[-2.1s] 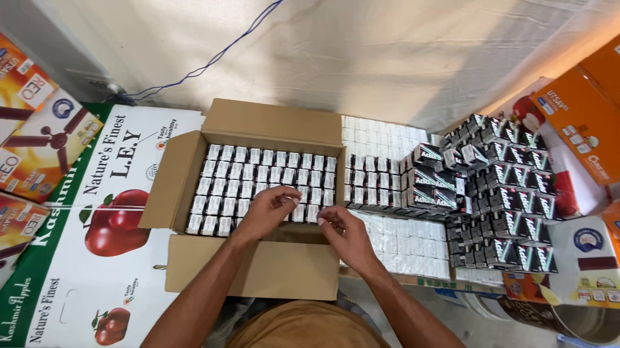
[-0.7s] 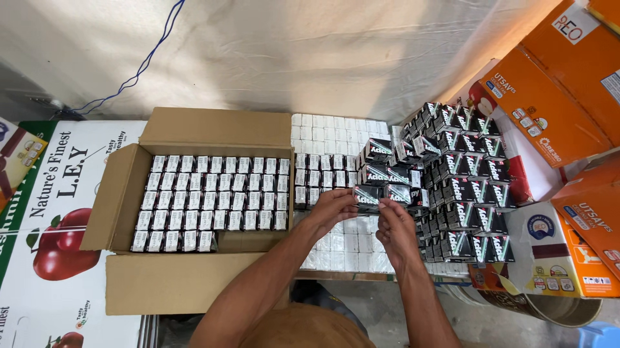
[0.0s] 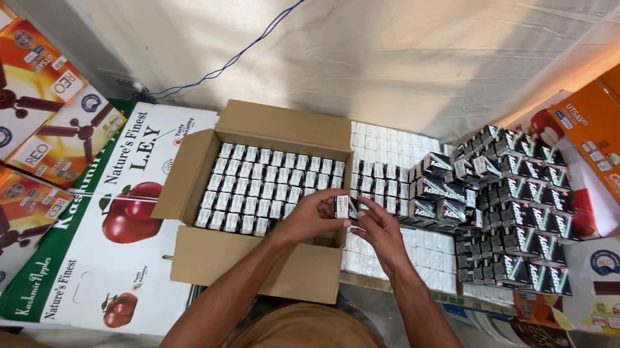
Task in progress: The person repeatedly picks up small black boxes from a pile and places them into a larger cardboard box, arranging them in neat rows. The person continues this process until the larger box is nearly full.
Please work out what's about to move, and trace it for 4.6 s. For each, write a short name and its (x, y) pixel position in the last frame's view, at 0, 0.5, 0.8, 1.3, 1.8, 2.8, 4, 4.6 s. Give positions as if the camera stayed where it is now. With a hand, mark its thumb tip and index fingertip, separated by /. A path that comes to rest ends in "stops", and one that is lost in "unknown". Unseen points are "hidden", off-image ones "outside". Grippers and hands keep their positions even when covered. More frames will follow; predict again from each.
small black Addo box: (346, 207) (285, 211) (277, 219) (274, 224) stops
small black Addo box: (428, 188) (428, 188) (428, 188) (428, 188) (428, 188) (428, 188) (403, 182) (322, 198)
left hand: (348, 225)/(348, 193) (283, 228)/(288, 203) (273, 235)/(280, 211) (269, 235)/(277, 217) (263, 220)/(270, 213) (363, 216)/(369, 210) (398, 185)/(392, 172) (320, 211)/(319, 183)
right hand: (361, 214)/(359, 198) (296, 209)/(294, 206) (281, 226)/(290, 220) (278, 229)/(285, 227) (278, 234)/(285, 232) (389, 218)/(397, 221) (416, 208)/(425, 200) (340, 208)/(343, 202)

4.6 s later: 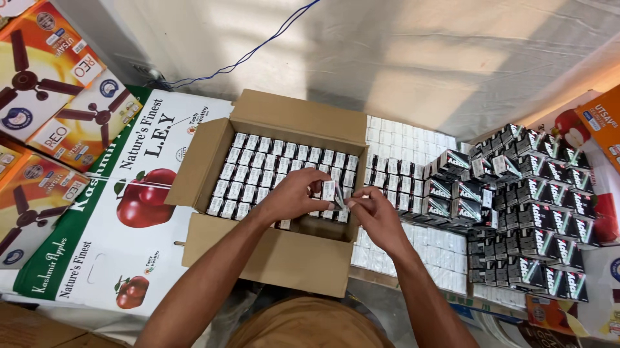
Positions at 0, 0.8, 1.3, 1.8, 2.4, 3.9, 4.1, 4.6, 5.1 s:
small black Addo box: (333, 192) (299, 218) (300, 220) (298, 222) hidden hidden (300, 225) stops
small black Addo box: (452, 163) (452, 163) (452, 163) (452, 163) (452, 163) (408, 167) (366, 181) (320, 213) (315, 218)
left hand: (331, 205)/(331, 177) (295, 227)/(302, 210) (295, 224)/(302, 213) (296, 216)/(298, 216) (363, 196)/(367, 190) (408, 178)/(405, 152) (365, 193)/(364, 167) (319, 228)/(325, 207) (311, 232)/(317, 209)
right hand: (352, 203)/(355, 197) (305, 227)/(314, 225) (309, 228)/(317, 228) (307, 228)/(320, 227) (388, 199)/(401, 211) (424, 183)/(428, 168) (381, 193)/(378, 188) (327, 214)/(330, 212) (317, 224)/(321, 210)

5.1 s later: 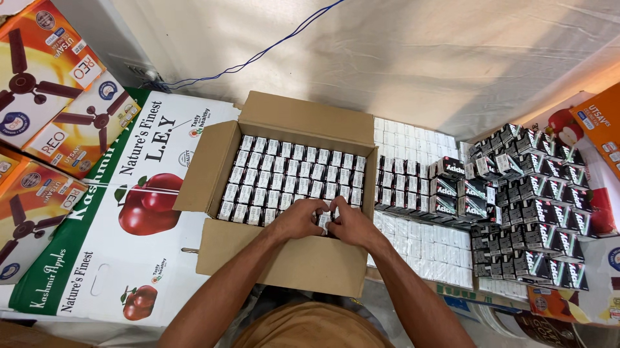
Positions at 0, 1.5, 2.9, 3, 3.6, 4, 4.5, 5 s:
small black Addo box: (449, 167) (449, 167) (432, 170) (418, 176) (349, 212) (341, 221) (338, 227) (339, 231)
left hand: (322, 234)/(326, 212) (372, 211)/(378, 207) (440, 178)/(438, 155) (427, 186)/(424, 162) (354, 225)/(355, 202) (346, 239)/(348, 215) (339, 229)/(339, 220) (341, 223)/(338, 222)
right hand: (328, 227)/(330, 212) (408, 208)/(420, 217) (450, 190)/(450, 177) (439, 191)/(438, 179) (361, 214)/(359, 200) (347, 227)/(341, 198) stops

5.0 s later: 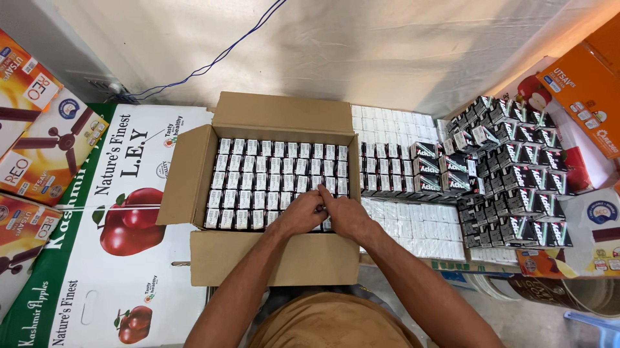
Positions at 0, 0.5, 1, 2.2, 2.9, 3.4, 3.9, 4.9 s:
small black Addo box: (455, 162) (455, 162) (455, 162) (473, 131) (361, 178) (342, 210) (342, 216) (345, 219)
left hand: (328, 215)/(325, 213) (334, 198)/(342, 193) (429, 162)/(436, 151) (469, 140)/(468, 115) (367, 190)/(363, 147) (344, 225)/(349, 189) (345, 226)/(351, 191) (343, 224)/(335, 181)
right hand: (334, 219)/(321, 188) (358, 209)/(353, 189) (464, 166)/(482, 155) (474, 152)/(500, 139) (374, 182)/(366, 187) (346, 211)/(356, 225) (348, 219)/(356, 221) (349, 216)/(348, 215)

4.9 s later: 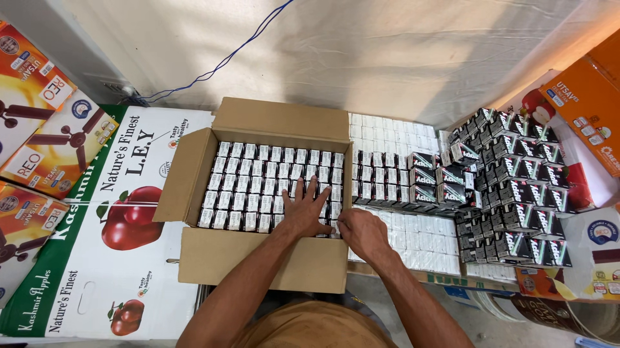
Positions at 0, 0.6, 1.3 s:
left hand: (335, 232)/(329, 189) (408, 199)/(414, 182) (437, 206)/(441, 183)
right hand: (340, 224)/(340, 223) (414, 211)/(414, 203) (453, 212)/(463, 201)

